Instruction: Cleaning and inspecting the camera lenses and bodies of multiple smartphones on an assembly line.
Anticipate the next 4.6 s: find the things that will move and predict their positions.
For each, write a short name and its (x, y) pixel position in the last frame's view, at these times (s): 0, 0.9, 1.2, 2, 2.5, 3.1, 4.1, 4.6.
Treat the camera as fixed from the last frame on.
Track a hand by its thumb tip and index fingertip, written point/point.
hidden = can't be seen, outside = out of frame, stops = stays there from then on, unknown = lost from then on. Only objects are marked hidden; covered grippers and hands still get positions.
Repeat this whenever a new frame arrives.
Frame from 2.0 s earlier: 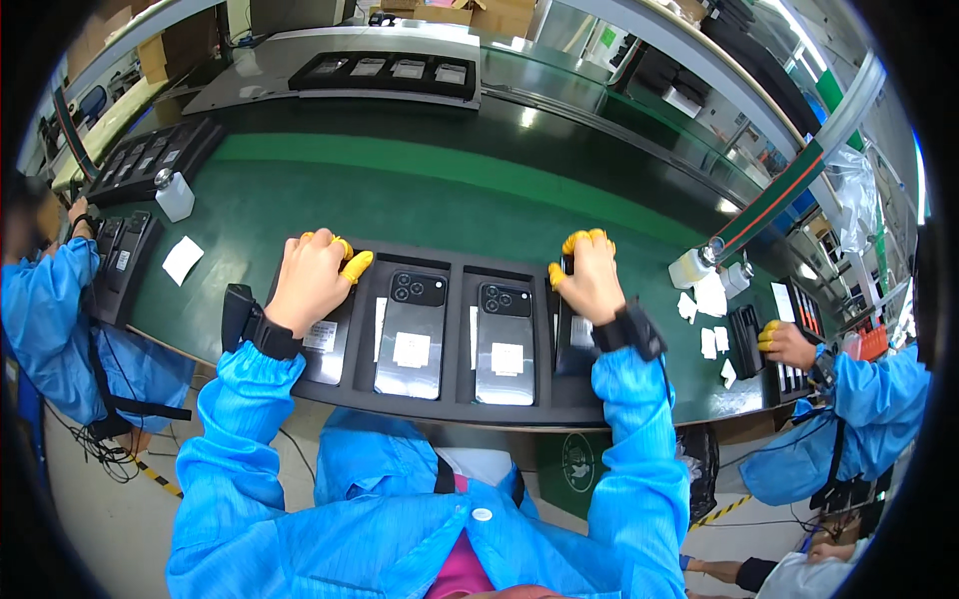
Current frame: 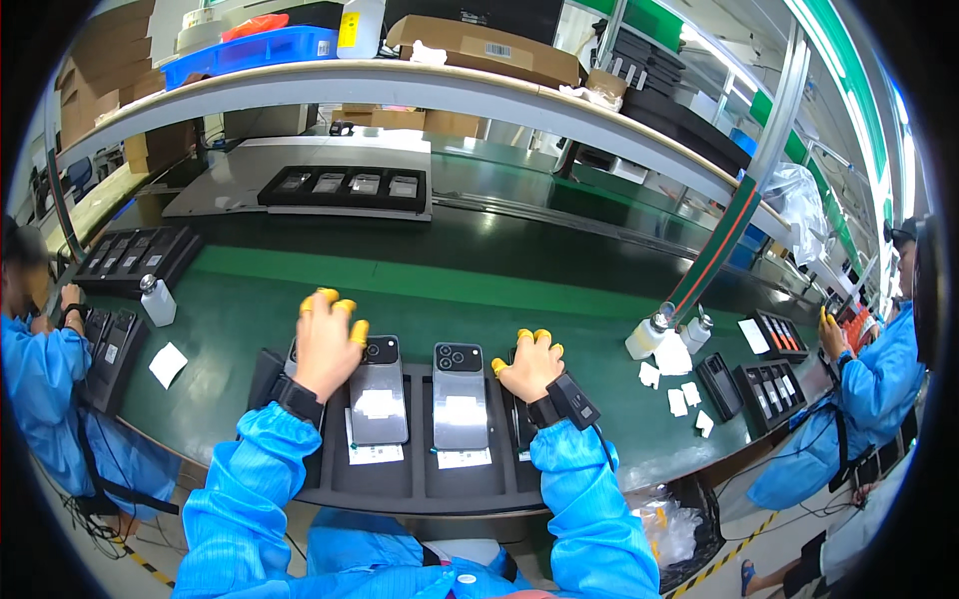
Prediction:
gray smartphone: (526, 412) (527, 392) (543, 392) stops
clear protective films: hidden hidden (541, 391) (541, 391) (547, 384) (520, 327) (470, 287) (395, 369)
left hand: (360, 327)/(346, 308) (315, 338)/(288, 315) (270, 408)/(253, 376) (381, 476)/(397, 442) (507, 479)/(517, 452) (540, 508)/(552, 467) (483, 500)/(484, 454) (397, 555)/(404, 516)
right hand: (501, 360)/(526, 338) (502, 355)/(533, 333) (575, 442)/(593, 429) (542, 456)/(552, 437) (548, 424)/(549, 417) (506, 385)/(507, 373) (483, 343)/(479, 338) (383, 452)/(390, 431)

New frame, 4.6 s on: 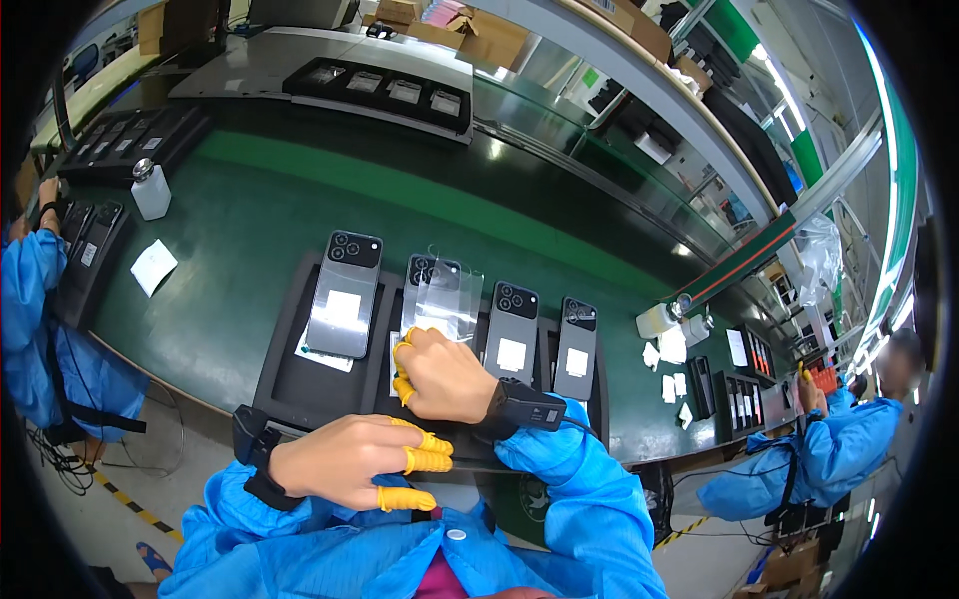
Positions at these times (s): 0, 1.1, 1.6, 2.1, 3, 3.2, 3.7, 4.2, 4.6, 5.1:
clear protective films: (447, 301) (439, 211) (368, 295) (393, 274) hidden hidden hidden hidden hidden hidden
left hand: (426, 507)/(434, 463) (437, 435)/(435, 379) (369, 502)/(371, 470) (363, 412)/(341, 348) (332, 393)/(321, 342) (326, 385)/(311, 336) (308, 365)/(294, 350) (307, 355)/(290, 314) (304, 349)/(284, 309) (287, 366)/(284, 333)
right hand: (400, 385)/(410, 363) (460, 234)/(455, 232) (313, 346)/(325, 328) (422, 218)/(408, 232) (655, 474)/(650, 478) (628, 463)/(613, 467) (658, 461)/(651, 457) (630, 414)/(632, 410) (616, 416)/(614, 409) (611, 420)/(609, 414)

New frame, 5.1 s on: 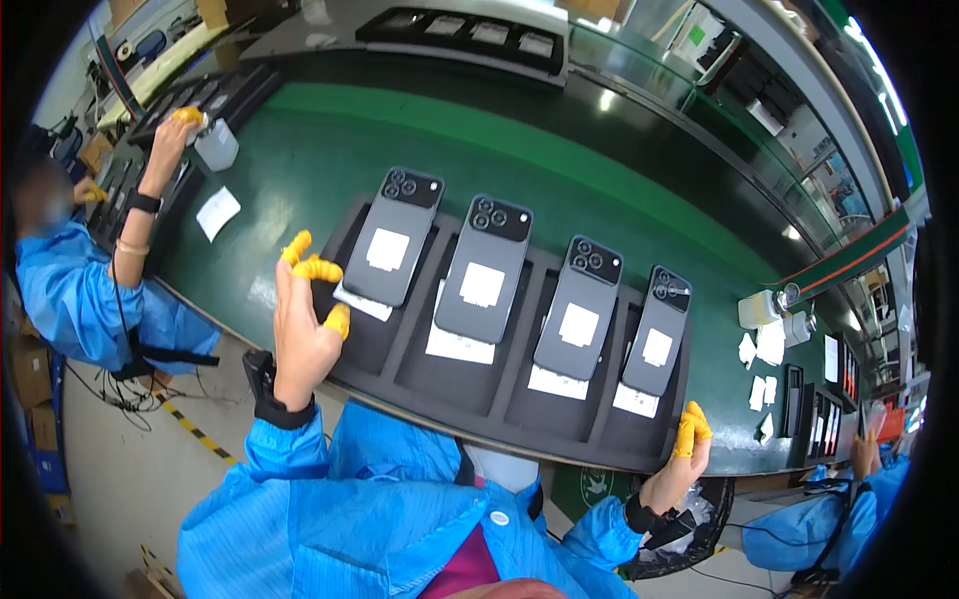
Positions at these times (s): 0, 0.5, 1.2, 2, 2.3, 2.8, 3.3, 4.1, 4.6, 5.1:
left hand: (334, 311)/(333, 277) (308, 293)/(310, 252) (327, 294)/(316, 252) (332, 294)/(320, 254) (335, 296)/(322, 255) (313, 298)/(304, 256) (323, 297)/(309, 263) (325, 294)/(312, 257) (325, 293)/(322, 265) (326, 291)/(323, 264)
right hand: (684, 423)/(685, 414) (724, 428)/(730, 409) (686, 403)/(699, 386) stops

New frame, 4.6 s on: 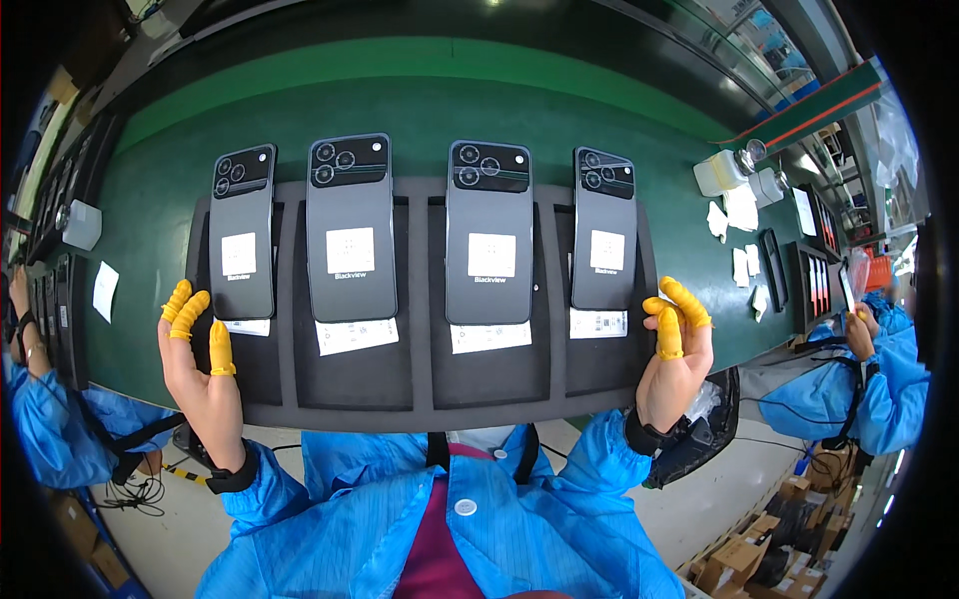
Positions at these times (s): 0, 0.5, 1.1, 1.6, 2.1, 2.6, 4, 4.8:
white cleaning wipe: (718, 222) (718, 222) (718, 222) (712, 220) (691, 249) (668, 272) (497, 414) (508, 421)
left hand: (211, 329)/(197, 301) (211, 327)/(197, 298) (212, 326)/(201, 304) (212, 321)/(200, 298) (211, 320)/(200, 299) (216, 316)/(203, 296) (459, 383)/(477, 347) (475, 391)/(498, 362)
right hand: (666, 310)/(675, 287) (663, 308)/(672, 284) (671, 307)/(677, 283) (712, 235)/(711, 222) (720, 265)/(698, 232) (685, 278)/(673, 240) (563, 394)/(506, 346) (574, 367)/(541, 352)

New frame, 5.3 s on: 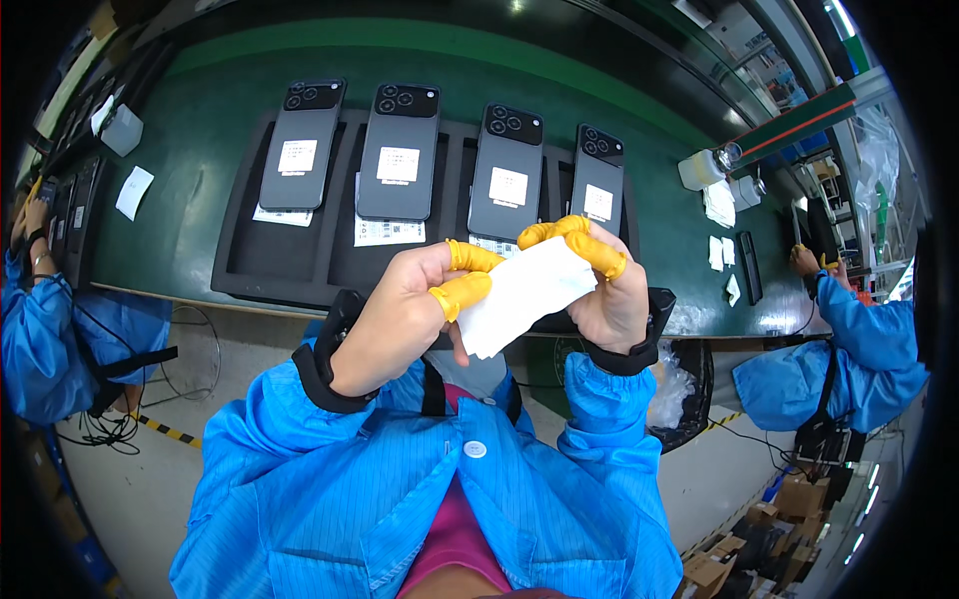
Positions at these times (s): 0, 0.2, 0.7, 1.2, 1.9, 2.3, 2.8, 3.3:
white cleaning wipe: (524, 295) (521, 295) (499, 288) (496, 285) (498, 264) (468, 277) (490, 309) (490, 291)
left hand: (486, 276)/(503, 271) (481, 274)/(499, 267) (483, 277)/(492, 244) (459, 264)/(477, 231) (475, 286)/(470, 245) (435, 250)/(433, 240) (463, 293)/(463, 272) (412, 256)/(422, 243)
right hand: (589, 235)/(551, 225) (590, 236)/(558, 227) (528, 276)/(523, 258) (486, 328)/(488, 275) (521, 278)/(522, 230) (486, 286)/(489, 227) (497, 325)/(498, 300) (493, 304)/(502, 274)

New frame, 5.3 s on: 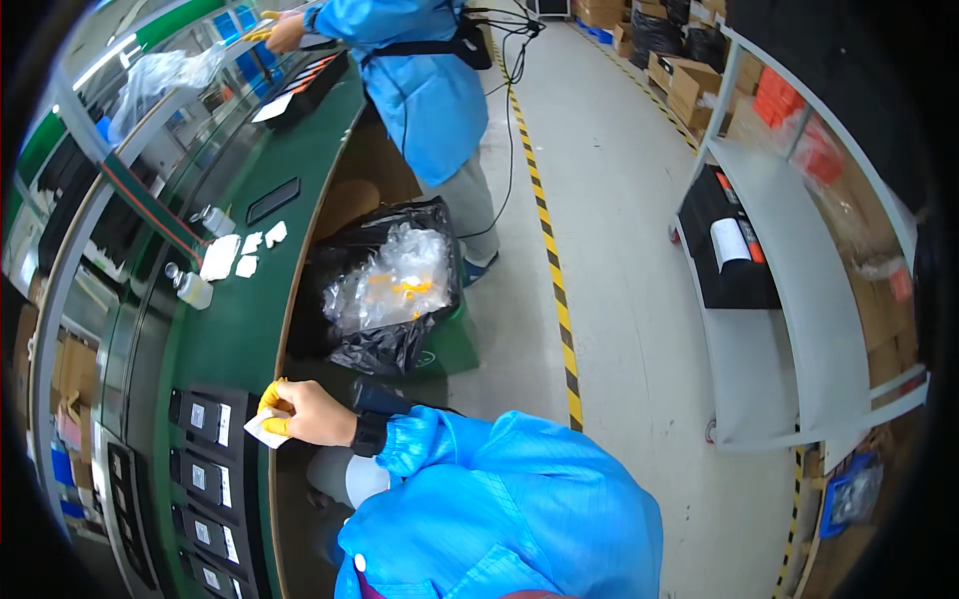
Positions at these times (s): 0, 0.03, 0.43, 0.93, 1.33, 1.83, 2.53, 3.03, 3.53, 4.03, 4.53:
white cleaning wipe: (267, 428) (268, 426) (265, 435) (240, 296) (204, 240) (200, 257) (209, 243) (183, 402) (195, 396) (189, 409) (186, 425)
right hand: (267, 422)/(266, 408) (267, 422)/(267, 407) (263, 433)/(263, 421) (242, 287)/(237, 281) (206, 245)/(203, 236) (207, 252)/(199, 258) (215, 240)/(211, 242) (194, 388)/(177, 400) (202, 383)/(190, 395) (197, 396)/(185, 406) (194, 413)/(183, 420)

